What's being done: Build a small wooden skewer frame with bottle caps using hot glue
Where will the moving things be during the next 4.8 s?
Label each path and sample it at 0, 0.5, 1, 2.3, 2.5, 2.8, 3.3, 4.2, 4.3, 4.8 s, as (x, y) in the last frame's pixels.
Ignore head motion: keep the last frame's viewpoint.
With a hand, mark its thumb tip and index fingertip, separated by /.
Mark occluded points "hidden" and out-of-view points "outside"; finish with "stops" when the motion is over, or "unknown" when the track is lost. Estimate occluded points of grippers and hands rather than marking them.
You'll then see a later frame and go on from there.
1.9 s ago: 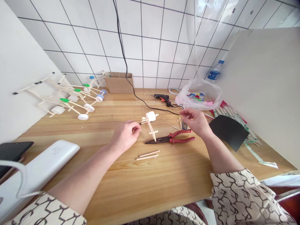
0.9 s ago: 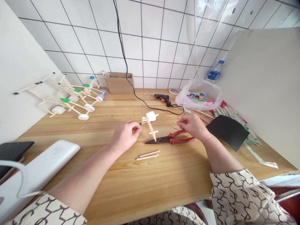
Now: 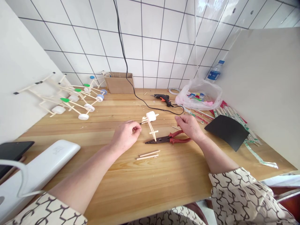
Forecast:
left hand: (139, 129)/(140, 132) (139, 129)/(140, 132) (139, 129)/(140, 132) (139, 129)/(140, 132) (139, 129)/(141, 131) (139, 129)/(140, 131) (139, 128)/(140, 131) (142, 121)/(143, 118) (142, 121)/(142, 118) (147, 128)/(149, 129)
right hand: (175, 116)/(180, 126) (172, 125)/(175, 127) (171, 121)/(180, 128) (171, 125)/(174, 128) (169, 123)/(178, 129) (172, 122)/(175, 128) (168, 125)/(175, 130) (165, 126)/(173, 134) (165, 127)/(170, 133) (159, 133)/(158, 129)

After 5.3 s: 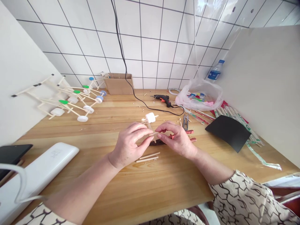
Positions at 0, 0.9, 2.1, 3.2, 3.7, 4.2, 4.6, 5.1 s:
wooden skewer frame with white seat: (150, 124) (150, 124) (150, 123) (150, 125) (143, 116) (140, 113) stops
left hand: (152, 135)/(154, 134) (152, 136)/(154, 132) (153, 135)/(154, 136) (144, 121)/(144, 120) (133, 113)/(133, 112) (133, 111)/(130, 112) (131, 113)/(128, 114) (131, 113)/(127, 114)
right hand: (158, 134)/(156, 134) (157, 135)/(156, 135) (159, 136)/(156, 138) (158, 135)/(157, 138) (162, 130)/(161, 134) (164, 129)/(163, 132) (165, 126)/(163, 121) (157, 136)/(156, 136)

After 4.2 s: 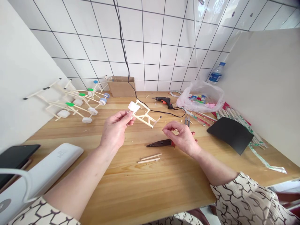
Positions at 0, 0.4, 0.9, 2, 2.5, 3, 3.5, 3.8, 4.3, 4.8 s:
wooden skewer frame with white seat: (142, 114) (142, 114) (141, 114) (146, 116) (147, 116) (149, 117) (152, 118) (152, 118) (145, 114) (147, 115)
left hand: (135, 113)/(132, 114) (133, 114)/(131, 115) (134, 115)/(130, 116) (139, 118)/(137, 119) (139, 119)/(138, 119) (142, 119)/(139, 120) (144, 122)/(141, 122) (145, 122)/(141, 122) (138, 117)/(135, 118) (138, 119)/(138, 120)
right hand: (165, 130)/(165, 134) (166, 127)/(165, 123) (158, 138)/(158, 138) (173, 121)/(173, 118) (167, 133)/(163, 125) (168, 130)/(169, 126) (170, 128)/(170, 128) (171, 127)/(169, 130) (182, 118)/(186, 121) (170, 123)/(167, 118)

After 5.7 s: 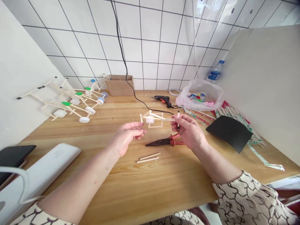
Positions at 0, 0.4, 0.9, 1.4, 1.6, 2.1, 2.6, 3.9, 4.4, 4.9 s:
wooden skewer frame with white seat: (157, 119) (156, 122) (154, 125) (155, 123) (155, 122) (154, 122) (156, 122) (155, 124) (153, 121) (152, 121)
left hand: (146, 132)/(145, 125) (144, 123)/(144, 120) (145, 127)/(146, 128) (149, 125)/(149, 126) (150, 125)/(150, 127) (154, 134)/(156, 131) (159, 139)/(161, 138) (158, 143)/(160, 143) (154, 136)/(155, 135) (154, 134)/(155, 135)
right hand: (175, 116)/(175, 119) (171, 118)/(171, 121) (169, 116)/(166, 118) (159, 128)/(159, 126) (160, 129)/(158, 123) (161, 129)/(157, 121) (164, 129)/(160, 120) (164, 142)/(161, 142) (159, 142)/(157, 139) (156, 142)/(155, 139)

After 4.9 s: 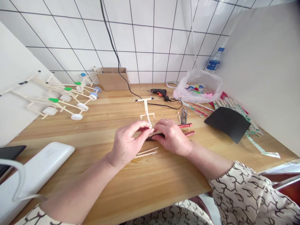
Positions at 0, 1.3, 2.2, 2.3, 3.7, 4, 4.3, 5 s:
wooden skewer frame with white seat: (147, 115) (152, 116) (155, 119) (156, 120) (154, 121) (153, 121) (153, 120) (155, 119)
left hand: (151, 128)/(151, 129) (151, 133)/(152, 127) (153, 137)/(153, 138) (154, 138)/(155, 139) (147, 120)/(149, 119) (146, 117)/(148, 120) (146, 118)/(148, 119) (148, 119)/(151, 116)
right hand: (153, 136)/(152, 133) (153, 134)/(154, 137) (159, 128)/(157, 133) (156, 128)/(157, 135) (152, 131)/(159, 136) (151, 129)/(157, 135) (152, 128)/(157, 134) (153, 128)/(158, 136)

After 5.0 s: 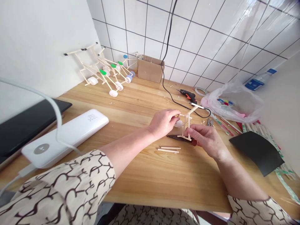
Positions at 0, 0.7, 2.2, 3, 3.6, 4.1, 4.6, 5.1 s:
left hand: (178, 118)/(181, 116) (178, 121)/(179, 118) (177, 121)/(177, 121) (176, 121)/(176, 122) (178, 122)/(176, 121) (178, 124)/(177, 125) (178, 125)/(177, 126) (182, 141)/(180, 137)
right hand: (187, 129)/(186, 138) (187, 130)/(187, 139) (187, 129)/(187, 139) (195, 125)/(191, 133) (192, 126)/(190, 131) (194, 125)/(192, 130) (193, 127)/(192, 132) (189, 128)/(190, 133)

